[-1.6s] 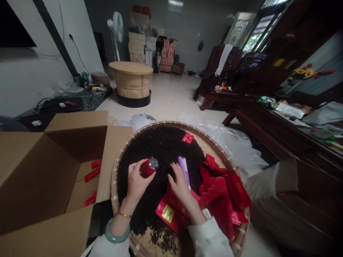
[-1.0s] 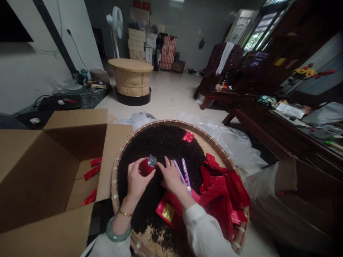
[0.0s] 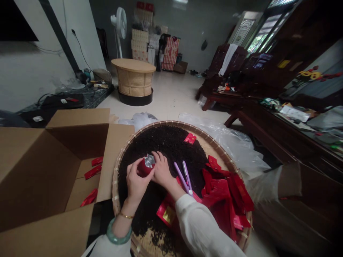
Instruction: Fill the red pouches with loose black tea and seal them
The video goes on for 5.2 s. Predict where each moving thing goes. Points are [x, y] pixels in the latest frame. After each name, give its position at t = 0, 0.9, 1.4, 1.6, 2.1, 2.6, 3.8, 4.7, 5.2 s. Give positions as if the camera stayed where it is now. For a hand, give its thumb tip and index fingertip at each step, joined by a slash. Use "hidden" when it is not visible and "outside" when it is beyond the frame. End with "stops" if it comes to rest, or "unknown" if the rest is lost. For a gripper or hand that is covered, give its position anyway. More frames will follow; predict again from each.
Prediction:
red pouch with gold label: [146, 165] [146, 166] [149, 167] [152, 168] [151, 169] [149, 169] [150, 169] [153, 174] [151, 171]
handful of black tea leaves: [159, 170] [168, 162] [172, 161] [171, 158] [160, 160] [156, 162] hidden hidden hidden
left hand: [151, 168]/[142, 159] [151, 168]/[143, 159] [154, 170]/[147, 160] [155, 172]/[150, 160] [154, 173]/[149, 160] [154, 173]/[149, 161] [156, 172]/[147, 160] [157, 173]/[152, 167] [156, 173]/[148, 158]
right hand: [148, 172]/[147, 160] [173, 151]/[167, 153] [176, 150]/[173, 151] [180, 146]/[174, 147] [171, 146]/[157, 148] [166, 158]/[152, 152] [166, 163]/[166, 160] [160, 164]/[157, 161] [156, 169]/[154, 173]

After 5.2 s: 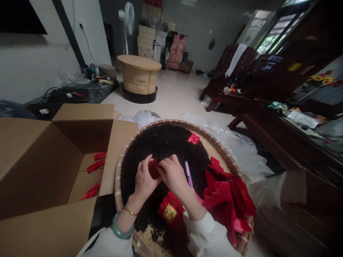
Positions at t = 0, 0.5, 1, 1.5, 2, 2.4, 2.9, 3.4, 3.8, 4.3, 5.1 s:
red pouch with gold label: [154, 168] [160, 173] [157, 176] [157, 179] [158, 178] [162, 182] [161, 179] [172, 173] [171, 173] [174, 182] [162, 187]
left hand: [159, 172]/[152, 156] [166, 180]/[164, 172] [165, 177]/[163, 171] [166, 179]/[164, 175] [165, 180]/[163, 173] [161, 169]/[161, 174] [160, 169]/[160, 169] [169, 184]/[168, 185] [169, 182]/[168, 185] [149, 163]/[152, 159] [164, 172]/[162, 177]
right hand: [159, 167]/[157, 171] [164, 168]/[158, 170] [166, 164]/[163, 159] [163, 180]/[156, 180] [164, 179]/[163, 169] [168, 166]/[167, 170] [169, 170]/[166, 172] [181, 161]/[188, 164] [180, 165]/[183, 169] [180, 164]/[185, 175] [167, 169]/[168, 173]

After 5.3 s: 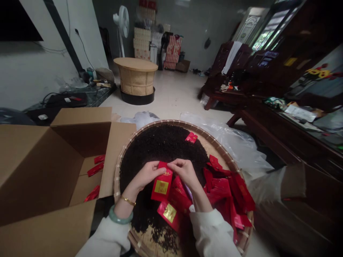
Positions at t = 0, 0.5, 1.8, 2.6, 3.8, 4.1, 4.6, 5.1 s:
red pouch with gold label: [162, 182] [158, 170] [155, 166] [160, 181] stops
purple heat sealer: [187, 188] [185, 174] [172, 205] [176, 169] [175, 166] stops
left hand: [168, 171]/[167, 170] [165, 169]/[165, 161] [160, 164]/[161, 159] [169, 182]/[169, 176] [164, 164]/[171, 171] stops
right hand: [167, 164]/[167, 168] [177, 168]/[183, 157] [175, 216]/[181, 191] [170, 170]/[167, 165] [170, 167]/[167, 168] stops

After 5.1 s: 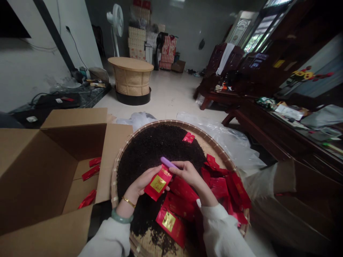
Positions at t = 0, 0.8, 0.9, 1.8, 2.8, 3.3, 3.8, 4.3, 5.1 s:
red pouch with gold label: [159, 182] [158, 183] [158, 182] [158, 178] [164, 178] [62, 188] [81, 199] stops
purple heat sealer: [173, 167] [173, 167] [173, 167] [180, 170] [182, 178] stops
red pouch with gold label: hidden hidden hidden hidden hidden [175, 205] [172, 204] [170, 176] [157, 175]
left hand: [163, 166]/[169, 172] [163, 166]/[168, 171] [163, 166]/[168, 172] [163, 165]/[163, 165] [156, 158]/[160, 163] [147, 159]/[151, 157] [153, 161]/[155, 159] [170, 188]/[173, 169] [158, 162]/[169, 170]
right hand: [168, 169]/[164, 168] [168, 169]/[165, 167] [168, 169]/[165, 167] [178, 172]/[181, 165] [172, 165]/[173, 170] [153, 177]/[152, 184] [175, 201]/[171, 197] [172, 169]/[174, 160] [167, 164]/[165, 160]

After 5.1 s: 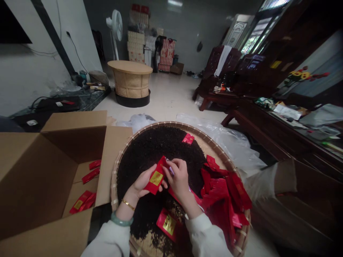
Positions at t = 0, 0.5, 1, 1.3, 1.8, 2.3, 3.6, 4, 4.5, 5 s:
red pouch with gold label: [157, 176] [153, 179] [154, 184] [153, 185] [161, 180] [158, 186] [145, 169] stops
left hand: [158, 163]/[168, 172] [160, 166]/[165, 173] [163, 170]/[167, 176] [164, 170]/[165, 176] [165, 173]/[162, 176] [164, 169]/[168, 174] [141, 159]/[151, 157] stops
right hand: [167, 166]/[164, 162] [168, 168]/[166, 171] [166, 173]/[162, 175] [159, 178]/[163, 177] [163, 181]/[164, 184] [165, 171]/[165, 188] [144, 192]/[145, 174] [142, 197]/[143, 183] [146, 186]/[149, 181] [149, 173]/[149, 170]

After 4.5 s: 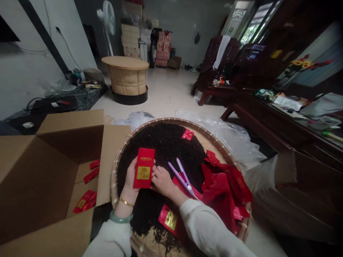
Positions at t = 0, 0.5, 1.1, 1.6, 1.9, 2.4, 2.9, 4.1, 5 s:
red pouch with gold label: [144, 168] [143, 170] [142, 170] [146, 171] [153, 174] [153, 175] [151, 180] [159, 172] [161, 171]
handful of black tea leaves: hidden hidden [161, 161] [167, 160] [171, 161] hidden hidden hidden hidden
left hand: [140, 156]/[153, 156] [139, 156]/[151, 155] [138, 158]/[150, 155] [144, 159]/[154, 156] [152, 164]/[157, 154] [153, 164]/[158, 158] [157, 165]/[159, 162] [154, 169]/[162, 164] [154, 173]/[161, 176]
right hand: [146, 184]/[149, 179] [149, 170]/[149, 167] [154, 157]/[155, 157] [173, 151]/[169, 149] [171, 149]/[170, 151] [160, 164]/[160, 159] [160, 166]/[161, 166] [161, 170]/[161, 166] [164, 163]/[161, 161]

